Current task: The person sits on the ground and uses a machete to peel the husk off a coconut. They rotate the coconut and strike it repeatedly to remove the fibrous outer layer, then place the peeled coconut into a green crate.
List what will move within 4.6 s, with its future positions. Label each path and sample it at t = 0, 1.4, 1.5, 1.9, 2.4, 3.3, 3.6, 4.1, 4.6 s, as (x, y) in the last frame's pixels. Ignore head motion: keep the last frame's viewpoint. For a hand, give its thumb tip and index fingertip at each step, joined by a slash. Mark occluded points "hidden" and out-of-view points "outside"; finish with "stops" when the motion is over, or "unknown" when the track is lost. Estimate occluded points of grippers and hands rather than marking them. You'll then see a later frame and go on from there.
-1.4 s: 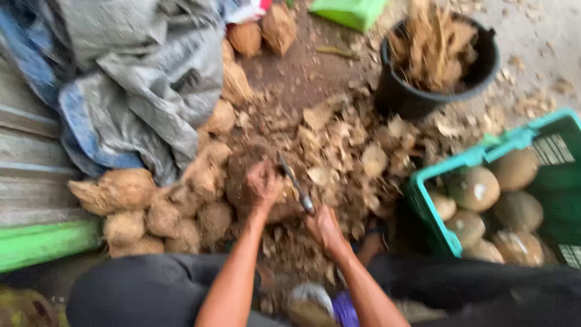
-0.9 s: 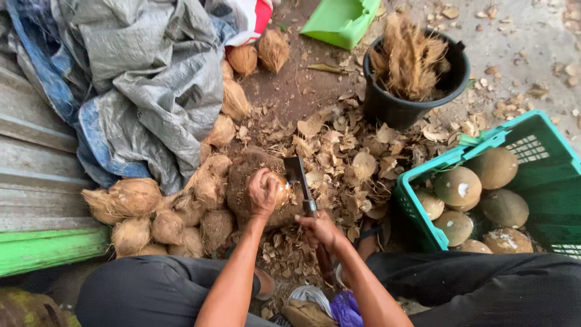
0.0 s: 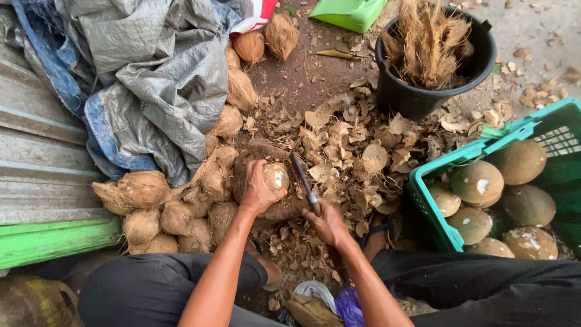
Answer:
machete: (307, 189) (252, 171) (257, 170) (263, 171) (277, 180) (267, 163) (260, 155) (260, 166) (243, 167)
smooth peeled coconut: (273, 178) (229, 163) (231, 164) (235, 167) (247, 175) (351, 145) (453, 171) hidden hidden
left hand: (286, 191)/(265, 160) (239, 174)/(223, 138) (239, 175)/(222, 137) (244, 179)/(225, 142) (260, 190)/(243, 155) (364, 168)/(346, 123) (467, 185)/(438, 133) (254, 133)/(251, 127) (201, 145)/(195, 141)
right hand: (305, 209)/(313, 207) (262, 191)/(263, 190) (266, 190)/(266, 192) (264, 191)/(279, 195) (283, 197)/(292, 202) (259, 182)/(269, 185) (251, 178)/(263, 187) (253, 179)/(261, 180) (258, 193)/(264, 180)

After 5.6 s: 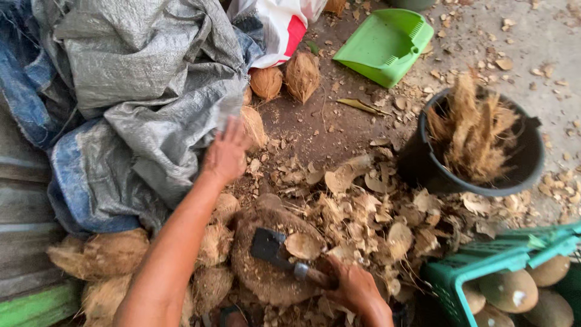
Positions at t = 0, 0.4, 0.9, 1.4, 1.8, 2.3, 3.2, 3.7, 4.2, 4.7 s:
machete: (289, 263) (296, 257) (285, 130) (297, 179) (312, 172) (273, 266) (299, 215) (289, 218) (291, 229) (296, 259)
brown fibrous coconut: (231, 169) (231, 169) (231, 169) (233, 162) (234, 167) (245, 169) (179, 254) (170, 262) (180, 267) (180, 267)
tan fibrous coconut: (252, 128) (252, 128) (252, 128) (252, 128) (252, 128) (252, 128) (252, 128) (252, 128) (252, 128) (237, 134)
gray and blue tarp: (141, 104) (117, 116) (131, 127) (131, 114) stops
left hand: (241, 167)/(244, 135) (151, 146)/(127, 114) (177, 152)/(162, 124) (246, 167)/(228, 142) (236, 183)/(229, 150) (252, 191)/(238, 154) (199, 275)/(170, 235) (204, 271)/(171, 239) (239, 181)/(217, 170) (249, 127)/(216, 145)
right hand: (326, 294)/(326, 261) (332, 287)/(329, 269) (293, 150)/(298, 149) (320, 198)/(319, 191) (331, 198)/(341, 183) (292, 301)/(294, 292) (302, 255)/(306, 240) (292, 255)/(293, 247) (300, 262)/(306, 249) (301, 280)/(307, 263)

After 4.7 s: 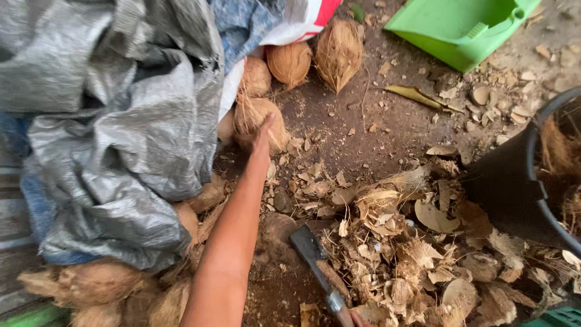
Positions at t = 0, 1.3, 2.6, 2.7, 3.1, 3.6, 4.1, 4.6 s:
machete: (325, 282) (488, 318) (350, 307) (407, 312) (383, 307) (336, 288) (368, 310) (344, 309)
tan fibrous coconut: (260, 125) (284, 290) (288, 302) (291, 300) (291, 326) (283, 292) (274, 298) (263, 295)
left hand: (276, 116)/(237, 135) (291, 275)/(267, 239) (288, 251)/(283, 251) (288, 250)/(283, 250) (290, 268)/(283, 265) (269, 238)/(271, 236) (290, 260)/(269, 221) (280, 262)/(269, 248)
right hand: (330, 311)/(339, 287) outside outside outside outside (325, 322)/outside outside outside

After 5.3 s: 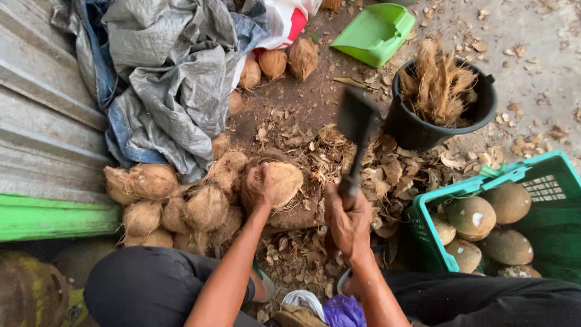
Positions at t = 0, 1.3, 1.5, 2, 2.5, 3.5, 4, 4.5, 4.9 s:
machete: (356, 154) (311, 208) (328, 190) (313, 212) (378, 166) (366, 169) (319, 195) (325, 188) (310, 195)
tan fibrous coconut: (279, 183) (282, 192) (290, 193) (283, 196) (291, 190) (289, 192) (286, 198) stops
left hand: (266, 165)/(260, 171) (282, 176)/(268, 173) (283, 171)/(280, 175) (285, 181)/(268, 173) (281, 167)/(277, 168) (282, 176)/(273, 172) (272, 180)/(267, 182) (274, 180)/(267, 185) (274, 178)/(268, 179)
right hand: (333, 198)/(335, 210) (311, 238)/(318, 238) (318, 214)/(324, 226) (309, 238)/(312, 237) (345, 200)/(347, 210) (331, 201)/(333, 213) (313, 223)/(320, 233) (317, 214)/(326, 229) (309, 224)/(316, 232)

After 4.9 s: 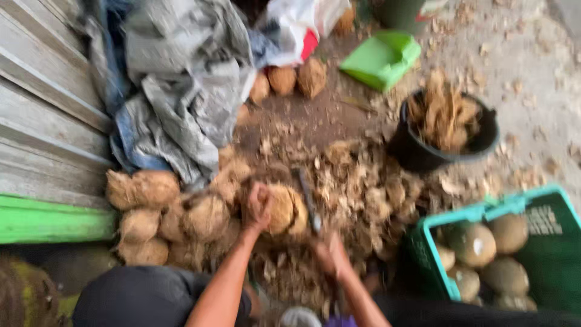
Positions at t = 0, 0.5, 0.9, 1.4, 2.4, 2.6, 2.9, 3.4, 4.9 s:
machete: (310, 209) (318, 201) (309, 217) (336, 202) (343, 209) (343, 209) (343, 209) (343, 209) (354, 200)
tan fibrous coconut: (280, 209) (277, 208) (276, 206) (273, 210) (265, 206) (267, 208) (268, 208) (256, 204) (285, 209)
torn piece of coconut husk: (300, 213) (300, 209) (298, 211) (298, 207) (293, 210) (291, 226) (293, 223) (346, 213) (489, 124)
left hand: (273, 189)/(267, 189) (282, 194)/(270, 189) (267, 186)/(261, 189) (264, 192)/(261, 190) (284, 198)/(248, 190) (282, 204)/(261, 189) (283, 200)/(255, 191) (265, 190)/(253, 184) (280, 188)/(277, 197)
right hand: (305, 237)/(313, 246) (311, 229)/(315, 235) (305, 246)/(312, 256) (336, 220)/(351, 213) (287, 226)/(284, 222) (283, 240)/(282, 235) (282, 235)/(281, 230) (350, 226)/(356, 223) (343, 232)/(345, 225)

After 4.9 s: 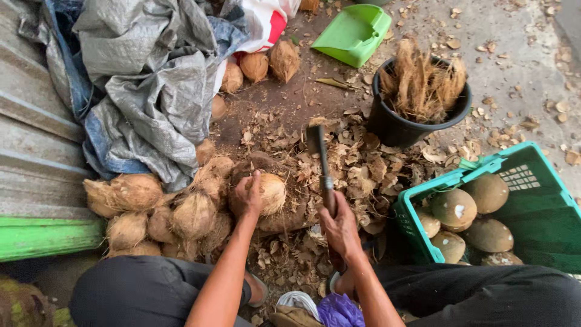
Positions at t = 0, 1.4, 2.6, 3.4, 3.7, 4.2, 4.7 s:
machete: (324, 173) (290, 192) (298, 191) (288, 199) (298, 207) (302, 203) (307, 196)
right hand: (320, 207)/(322, 200) (292, 224)/(296, 228) (296, 221)/(303, 232) (287, 224)/(296, 238) (294, 223)/(296, 224) (300, 227)/(308, 236) (295, 225)/(296, 235)

